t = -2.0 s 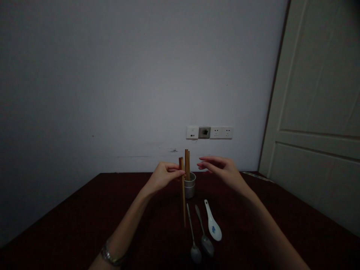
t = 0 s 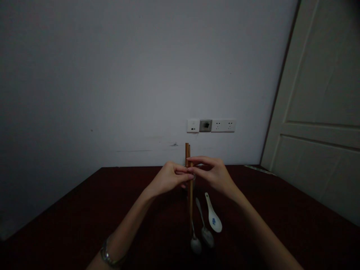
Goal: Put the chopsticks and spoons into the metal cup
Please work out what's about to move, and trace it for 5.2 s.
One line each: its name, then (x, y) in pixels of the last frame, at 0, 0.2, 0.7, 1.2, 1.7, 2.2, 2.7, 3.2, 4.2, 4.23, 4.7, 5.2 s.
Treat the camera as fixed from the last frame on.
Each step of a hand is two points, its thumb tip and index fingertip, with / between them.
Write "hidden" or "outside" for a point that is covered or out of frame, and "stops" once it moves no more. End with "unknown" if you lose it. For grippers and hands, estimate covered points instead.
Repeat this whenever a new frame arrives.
pair of wooden chopsticks: (191, 194) (191, 194) (190, 193) (189, 193) (189, 194) (184, 192) (184, 189) (183, 189) (192, 146) (193, 146) (192, 156) (193, 160)
left hand: (195, 178)/(197, 178) (194, 177)/(197, 178) (193, 178)/(197, 178) (194, 179)/(196, 181) (193, 179)/(196, 180) (189, 175)/(191, 178) (187, 171)/(188, 174) (186, 171)/(187, 175) (166, 169)/(166, 175) (166, 170)/(166, 176) (169, 176)/(169, 184) (168, 178)/(169, 185)
right hand: (191, 169)/(187, 161) (190, 169)/(187, 161) (190, 169)/(186, 161) (190, 170)/(186, 162) (189, 170)/(186, 162) (198, 163)/(194, 157) (186, 186)/(182, 182) (181, 187)/(181, 186) (192, 140)/(192, 141) (192, 140)/(192, 141) (191, 150)/(191, 151) (192, 158)/(192, 159)

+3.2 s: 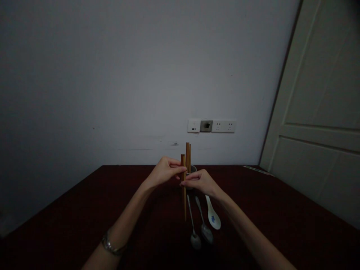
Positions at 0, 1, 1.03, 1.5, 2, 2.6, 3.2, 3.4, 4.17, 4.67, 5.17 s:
pair of wooden chopsticks: (184, 187) (193, 145) (193, 145) (192, 155) (193, 159) stops
left hand: (187, 170)/(188, 174) (167, 167)/(167, 174) (167, 168)/(167, 175) (169, 175)/(169, 182) (168, 177)/(169, 183) (168, 177)/(169, 183) (168, 177)/(169, 184) (168, 177)/(169, 184) (168, 178)/(169, 184) (169, 179)/(169, 185) (173, 194)/(175, 196)
right hand: (182, 184)/(182, 184) (193, 140)/(193, 141) (193, 139)/(193, 140) (191, 150)/(192, 150) (192, 157)/(192, 158) (191, 160)/(192, 161) (191, 162)/(191, 162) (191, 162)/(191, 162) (217, 187)/(217, 182) (217, 190)/(216, 185) (217, 190)/(216, 186)

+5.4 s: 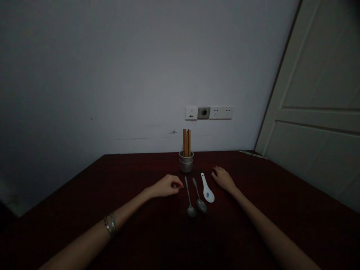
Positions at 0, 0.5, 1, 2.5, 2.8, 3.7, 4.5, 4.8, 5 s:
slim long-handled metal spoon: (190, 200) (190, 199) (190, 200) (185, 161) (186, 161) (187, 165) (186, 136) (182, 143) (182, 147)
left hand: (177, 190)/(184, 190) (185, 202)/(192, 203) (186, 203)/(189, 202) (188, 156)/(187, 159) (188, 157)/(186, 161) (189, 161)/(188, 165) (165, 163)/(164, 167) (163, 166)/(162, 169) (164, 167)/(162, 169)
right hand: (213, 172)/(212, 169) (213, 172)/(212, 169) (213, 172)/(212, 169) (212, 172)/(211, 169) (201, 161)/(199, 160) (186, 166)/(185, 167) (184, 134)/(185, 135) (181, 144)/(182, 144) (182, 148)/(183, 148)

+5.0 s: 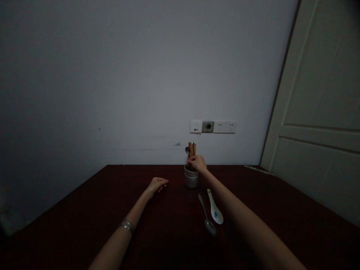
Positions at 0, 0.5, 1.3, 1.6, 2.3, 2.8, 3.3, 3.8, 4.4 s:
right hand: (188, 161)/(188, 161) (187, 165)/(188, 165) (188, 167)/(189, 167) (188, 167)/(189, 167) (187, 167)/(188, 167) (188, 167)/(191, 166) (195, 162)/(195, 163) (201, 166)/(198, 169) (201, 168)/(197, 171)

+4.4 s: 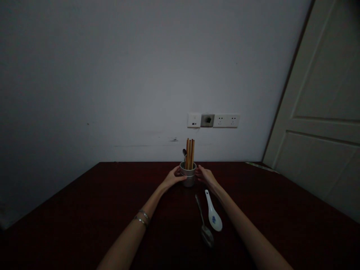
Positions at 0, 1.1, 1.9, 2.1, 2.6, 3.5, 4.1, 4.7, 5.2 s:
large-bowled metal spoon: (203, 224) (203, 224) (203, 220) (202, 220) (206, 210) (185, 177) (184, 177) (186, 177) (195, 152)
left hand: (187, 178)/(185, 166) (199, 208)/(206, 205) (200, 222)/(207, 221) (199, 221)/(205, 220) (201, 211)/(203, 211) (188, 176)/(186, 178) (187, 175)/(185, 177) (187, 176)/(187, 178) (178, 173)/(178, 176)
right hand: (198, 166)/(194, 169) (210, 172)/(207, 174) (208, 174)/(205, 176) (208, 174)/(205, 176) (208, 174)/(205, 177) (199, 165)/(197, 165) (187, 172)/(186, 173) (185, 172)/(186, 174) (197, 149)/(197, 150)

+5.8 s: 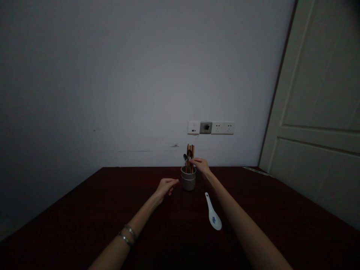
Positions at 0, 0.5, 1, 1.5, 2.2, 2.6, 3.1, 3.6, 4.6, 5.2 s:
white ceramic soup spoon: (213, 214) (213, 214) (213, 214) (213, 214) (213, 214) (213, 214) (213, 214) (213, 213) (195, 190) (189, 183)
left hand: (179, 180)/(177, 185) (180, 181)/(178, 187) (180, 183)/(180, 187) (179, 184)/(180, 188) (180, 186)/(180, 190) (187, 194)/(186, 199) (204, 197)/(202, 195) (213, 192)/(210, 197) (190, 170)/(192, 174) (181, 166)/(182, 169)
right hand: (189, 160)/(190, 162) (188, 166)/(188, 167) (189, 168)/(189, 169) (189, 169)/(190, 170) unknown

